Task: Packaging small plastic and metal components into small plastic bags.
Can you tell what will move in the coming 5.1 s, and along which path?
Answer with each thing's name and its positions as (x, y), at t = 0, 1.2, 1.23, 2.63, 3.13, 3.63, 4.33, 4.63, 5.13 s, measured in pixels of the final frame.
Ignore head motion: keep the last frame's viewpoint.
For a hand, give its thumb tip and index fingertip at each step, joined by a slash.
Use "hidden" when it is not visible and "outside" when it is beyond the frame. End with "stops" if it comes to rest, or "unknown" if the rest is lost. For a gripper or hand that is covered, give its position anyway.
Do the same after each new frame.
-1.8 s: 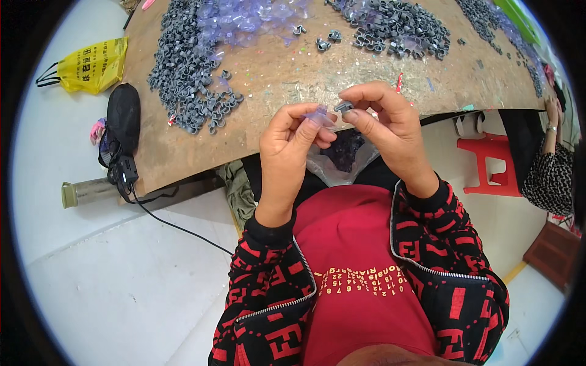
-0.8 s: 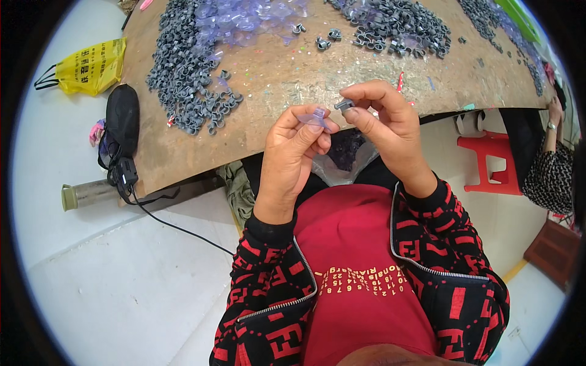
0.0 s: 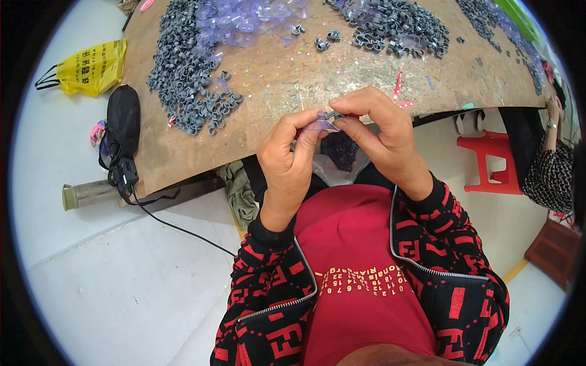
translucent purple suction cup: (321, 124) (346, 131) (343, 131) (324, 105) (326, 102) (328, 108) (332, 115) hidden hidden
grey plastic clip: (333, 115) (354, 121) (353, 121) (332, 104) (332, 101) (336, 106) (342, 114) hidden hidden
left hand: (315, 124)/(317, 114) (336, 132)/(337, 127) (336, 130)/(335, 125) (328, 112)/(325, 96) (330, 105)/(329, 85) (335, 110)/(338, 92) (335, 126)/(334, 110) (351, 163)/(354, 148) (345, 145)/(347, 131)
right hand: (343, 124)/(337, 106) (358, 131)/(356, 121) (357, 129)/(355, 118) (344, 106)/(340, 97) (342, 102)/(340, 94) (351, 112)/(344, 104) (344, 92)/(339, 83) (320, 48)/(313, 34) (340, 49)/(328, 39)

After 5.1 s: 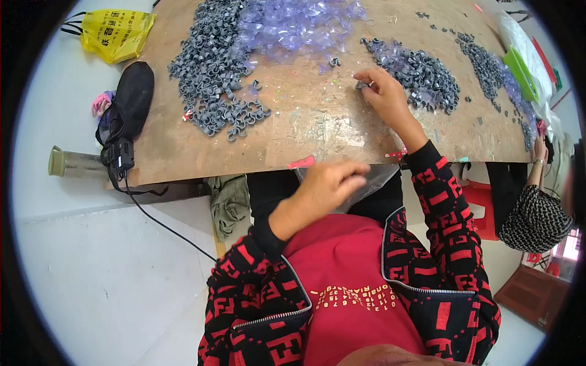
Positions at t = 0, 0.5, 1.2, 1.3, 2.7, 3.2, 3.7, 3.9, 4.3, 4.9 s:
translucent purple suction cup: (324, 69) (336, 82) (356, 108) (358, 108) (361, 131) (370, 137) (366, 135) (367, 136) (368, 137) (368, 142)
grey plastic clip: (363, 86) (368, 98) (372, 111) (373, 111) (396, 128) (386, 133) (391, 132) (387, 136) (383, 134) (381, 142)
grey plastic clip: (359, 85) (361, 91) (364, 100) stops
left hand: (358, 179)/(361, 167) (326, 76)/(326, 68) (340, 110)/(339, 107) (341, 110)/(340, 109) (355, 132)/(359, 120) (363, 135)/(364, 129) (362, 136)/(362, 130) (360, 134)/(362, 128) (363, 136)/(363, 130) (362, 141)/(361, 142)
right hand: (366, 90)/(358, 77) (369, 98)/(365, 89) (372, 118)/(372, 101) (371, 118)/(372, 102) (393, 135)/(391, 115) (383, 141)/(382, 122) (386, 140)/(385, 121) (384, 144)/(381, 125) (382, 141)/(378, 123) (379, 146)/(379, 132)

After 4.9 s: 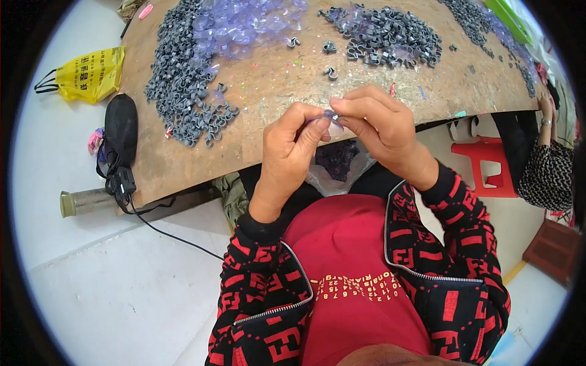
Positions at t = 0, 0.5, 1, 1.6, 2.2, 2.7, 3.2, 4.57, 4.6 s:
translucent purple suction cup: (327, 119) (332, 122) (343, 145) (311, 110) (313, 110) (317, 110) (323, 112) (317, 147) (317, 148)
grey plastic clip: (335, 116) (345, 119) (359, 138) (322, 110) (322, 109) (324, 109) (329, 109) (334, 140) (334, 140)
left hand: (322, 119)/(323, 119) (329, 124)/(331, 119) (338, 143)/(344, 144) (318, 124)/(310, 101) (310, 118)/(313, 103) (314, 116)/(315, 107) (321, 117)/(319, 108) (318, 156)/(310, 132) (319, 158)/(310, 134)
right hand: (343, 120)/(336, 105) (354, 129)/(345, 111) (362, 144)/(353, 127) (331, 115)/(331, 103) (331, 113)/(330, 103) (331, 112)/(332, 104) (334, 113)/(335, 105) (338, 149)/(330, 130) (338, 151)/(330, 132)

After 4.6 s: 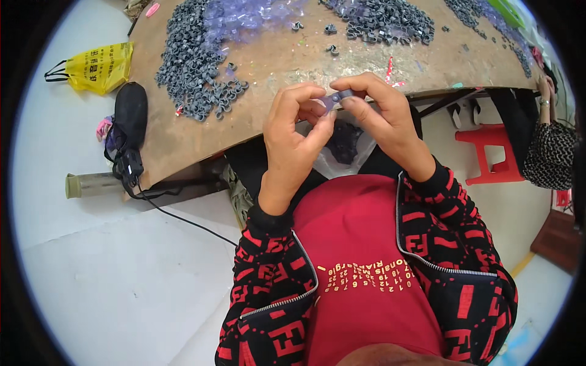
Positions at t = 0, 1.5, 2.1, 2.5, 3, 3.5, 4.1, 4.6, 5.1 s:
grey plastic clip: (342, 95) (337, 89) (337, 101) (336, 110) hidden hidden hidden hidden hidden
grey plastic clip: (332, 50) (332, 50) (332, 50) (332, 50) (333, 57) (336, 76) (334, 68) (338, 56) (340, 61)
translucent purple suction cup: hidden hidden hidden hidden hidden (293, 28) (297, 47) (304, 58) (323, 61)
left hand: (330, 114)/(321, 90) (330, 99)/(329, 85) (337, 101)/(335, 85) (328, 119)/(329, 100) (331, 89)/(328, 74) (286, 31)/(291, 23) (289, 53)/(288, 51) (293, 60)/(301, 55) (305, 57)/(316, 62)
right hand: (347, 103)/(338, 87) (344, 94)/(339, 85) (347, 97)/(346, 90) (341, 80)/(340, 72) (340, 65)/(333, 57) (340, 84)/(333, 72) (338, 75)/(333, 65) (338, 57)/(334, 52) (349, 60)/(340, 54)

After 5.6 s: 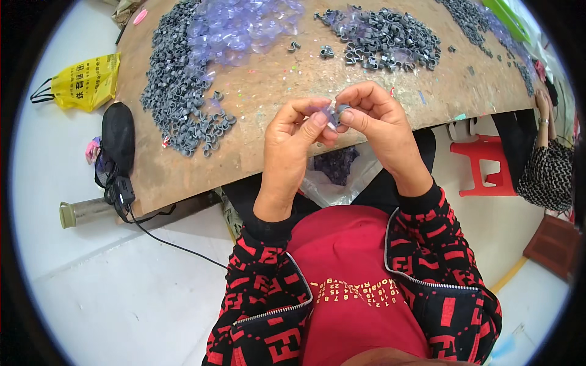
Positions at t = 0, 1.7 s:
grey plastic clip: (341, 113) (328, 119)

